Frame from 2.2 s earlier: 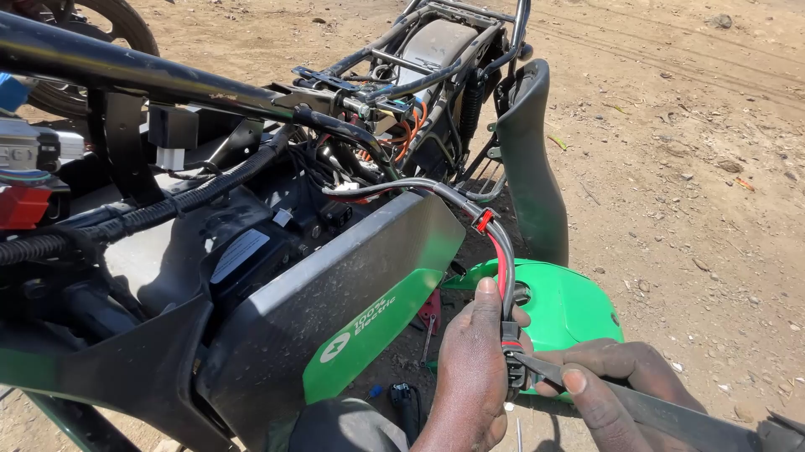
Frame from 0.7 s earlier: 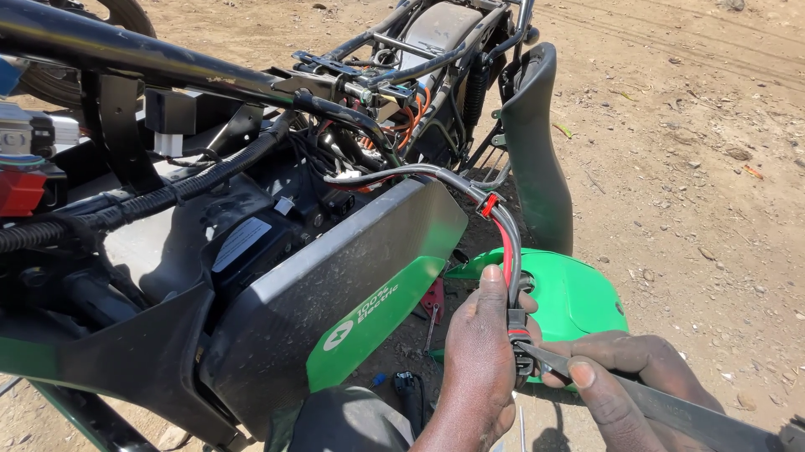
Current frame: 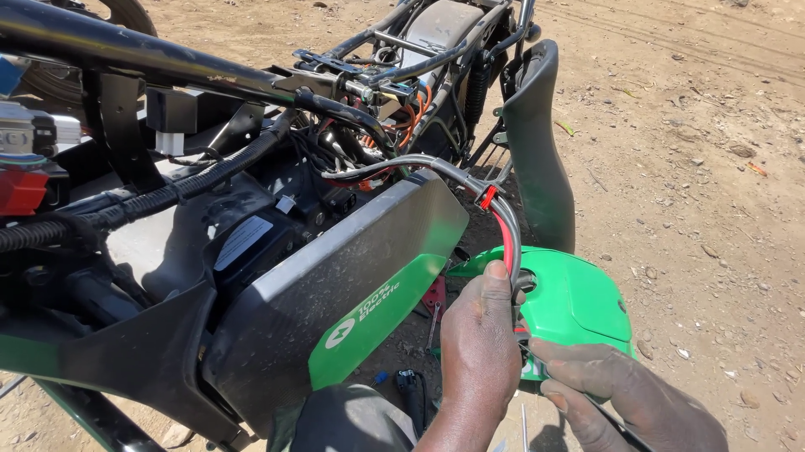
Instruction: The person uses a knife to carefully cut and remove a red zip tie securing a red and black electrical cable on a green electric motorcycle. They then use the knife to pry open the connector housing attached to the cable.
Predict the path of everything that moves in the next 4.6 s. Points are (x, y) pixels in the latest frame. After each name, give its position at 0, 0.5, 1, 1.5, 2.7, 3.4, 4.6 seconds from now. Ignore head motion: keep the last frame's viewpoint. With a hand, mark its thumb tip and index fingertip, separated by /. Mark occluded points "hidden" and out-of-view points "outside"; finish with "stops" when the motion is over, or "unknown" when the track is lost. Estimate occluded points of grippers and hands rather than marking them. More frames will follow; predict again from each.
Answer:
knife with a wrapped handle: (633, 441) (728, 446) (751, 428) (765, 437) (728, 422) (762, 413) (727, 450)
red and black cable with connector and red tie: (488, 197) (487, 205) (486, 209) (487, 209) (487, 218) stops
left hand: (490, 266)/(519, 308) (490, 268)/(531, 308) (491, 271)/(537, 312) (493, 269)/(539, 308) (503, 271)/(540, 320) stops
right hand: (552, 387)/(539, 360) (569, 367)/(560, 341) (585, 353)/(564, 347) (589, 357)/(569, 348) (571, 367)/(561, 353) (601, 392)/(559, 357) (576, 396)/(557, 369)

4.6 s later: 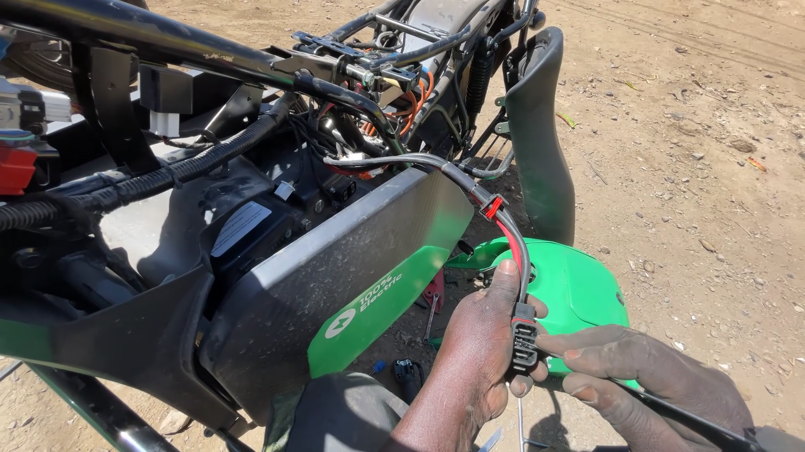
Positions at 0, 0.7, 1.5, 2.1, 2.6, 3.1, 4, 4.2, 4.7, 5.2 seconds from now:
knife with a wrapped handle: (736, 439) (755, 425) (752, 446) (714, 451) (770, 432) (753, 445) (777, 408) (779, 428) (779, 422) (771, 441)
right hand: (582, 384)/(562, 357) (602, 387)/(582, 364) (597, 397)/(576, 364) (579, 396)/(560, 377) (614, 380)/(591, 358) (601, 371)/(578, 363) (623, 369)/(622, 368) (608, 366)/(580, 356) (604, 379)/(599, 372) (611, 396)/(571, 351)

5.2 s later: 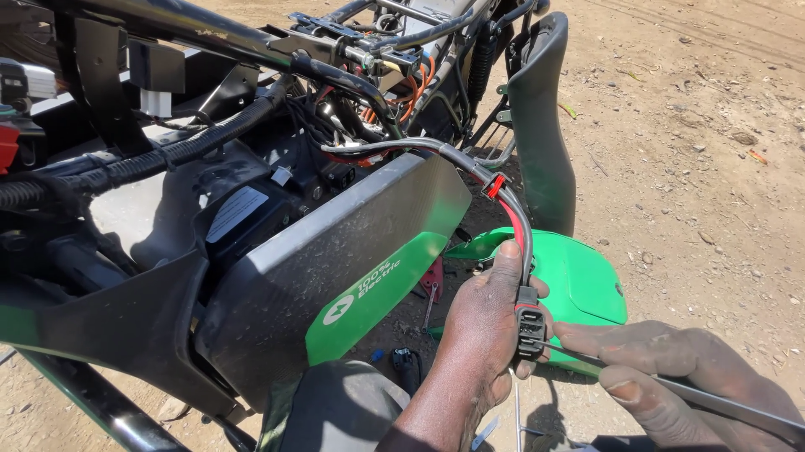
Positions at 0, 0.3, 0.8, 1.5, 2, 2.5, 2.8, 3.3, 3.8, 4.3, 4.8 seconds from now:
knife with a wrapped handle: (774, 424) (723, 423) (746, 440) outside outside outside outside outside outside outside outside
red and black cable with connector and red tie: (494, 187) (493, 185) (492, 179) (486, 173) (484, 175) (486, 178) (484, 176) (481, 170) (474, 165) (484, 173) (490, 182)
left hand: (508, 238)/(546, 293) (506, 241)/(538, 295) (484, 243)/(537, 279) (477, 246)/(538, 281) (473, 250)/(537, 284) (470, 253)/(538, 286) (467, 252)/(536, 283) (467, 250)/(539, 281) (465, 249)/(537, 278) (469, 248)/(538, 285) (481, 246)/(546, 291)
right hand: (611, 381)/(572, 335) (574, 368)/(548, 341) (611, 377)/(569, 350) (580, 387)/(569, 361) (572, 411)/(556, 358) (567, 393)/(562, 354) (573, 399)/(556, 359) (570, 391)/(553, 355) (565, 391)/(548, 360) (567, 383)/(549, 357) (558, 381)/(550, 365)

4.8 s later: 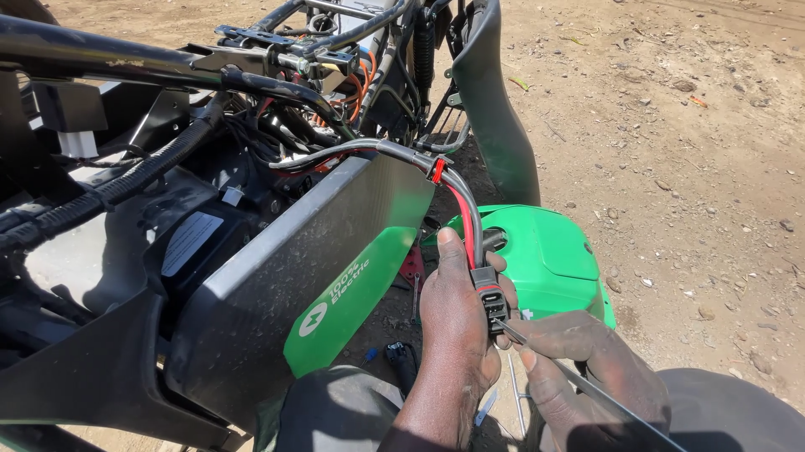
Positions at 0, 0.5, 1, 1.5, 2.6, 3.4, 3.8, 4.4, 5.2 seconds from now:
knife with a wrapped handle: (667, 443) (680, 442) (687, 443) (687, 443) (704, 412) (717, 419) (752, 357) (719, 412) (770, 343)
left hand: (440, 233)/(507, 266) (446, 228)/(508, 260) (444, 226)/(506, 262) (452, 230)/(506, 262) (478, 224)/(502, 290) (484, 220)/(510, 281) (472, 219)/(508, 268) (470, 223)/(505, 275) (495, 232)/(499, 260)
right hand: (528, 348)/(518, 334) (536, 357)/(518, 338) (535, 354)/(524, 334) (542, 357)/(531, 324) (544, 379)/(537, 354) (547, 362)/(509, 327) (579, 336)/(568, 320) (551, 353)/(521, 310) (608, 339)/(565, 313)

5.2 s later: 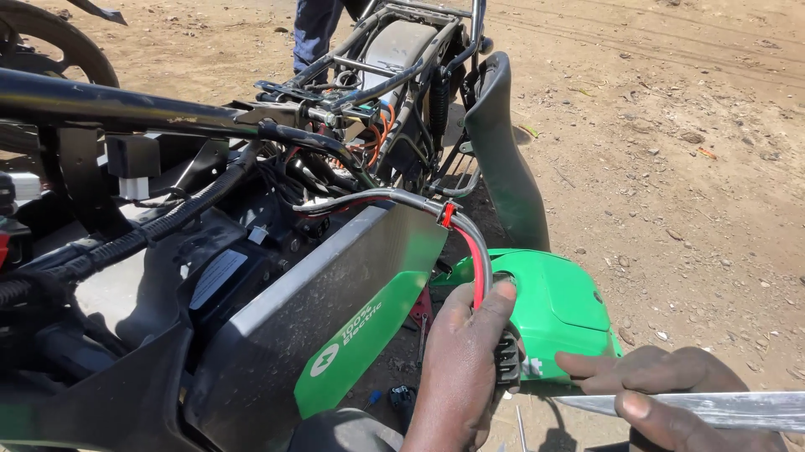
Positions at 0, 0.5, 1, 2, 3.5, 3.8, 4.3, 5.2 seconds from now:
knife with a wrapped handle: (774, 409) (652, 346) (589, 313) outside (473, 317) (446, 310) (432, 298) (537, 243)
red and black cable with connector and red tie: (448, 215) (449, 239) (456, 229) (436, 268) (403, 300) (400, 304) stops
left hand: (503, 284)/(507, 310) (487, 284)/(450, 266) (487, 304)/(498, 298) (414, 259)/(447, 254) (389, 307)/(411, 305) (410, 331)/(403, 329) (390, 307)/(407, 313) (395, 315)/(382, 311)

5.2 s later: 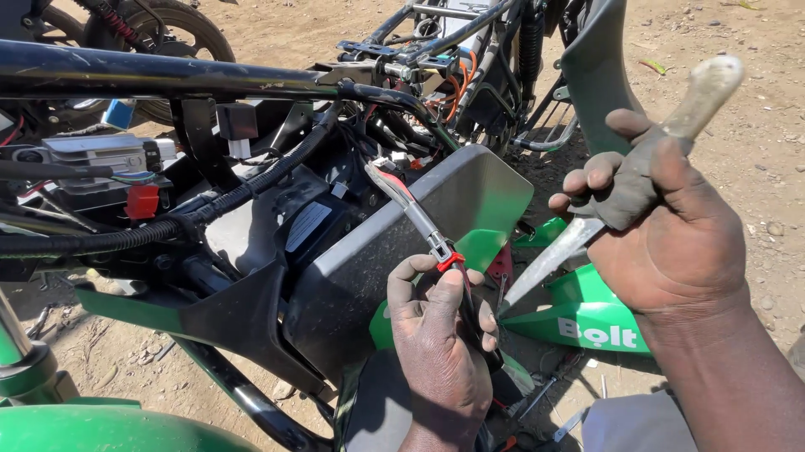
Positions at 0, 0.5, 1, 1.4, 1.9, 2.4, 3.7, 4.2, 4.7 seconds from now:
knife with a wrapped handle: (610, 205) (692, 203) (648, 201) (625, 204) (613, 208) (585, 231) (542, 272) (548, 285) (559, 294)
red and black cable with connector and red tie: (450, 261) (444, 275) (448, 274) (448, 277) (445, 280) (429, 291) (416, 302) (420, 314) (423, 324)
left hand: (448, 273)/(437, 269) (465, 305)/(434, 275) (470, 297)/(437, 276) (469, 299)/(436, 276) (468, 302)/(433, 279) (468, 343)/(466, 325) (479, 432)/(435, 448) (478, 441)/(420, 448) (479, 439)/(419, 445)
right hand: (662, 151)/(611, 128) outside/(753, 166) (728, 130)/(687, 159) (689, 137)/(659, 169) (658, 144)/(640, 177) (627, 162)/(610, 208) (577, 213)/(590, 259) (588, 230)/(600, 273) (596, 241)/(610, 283)

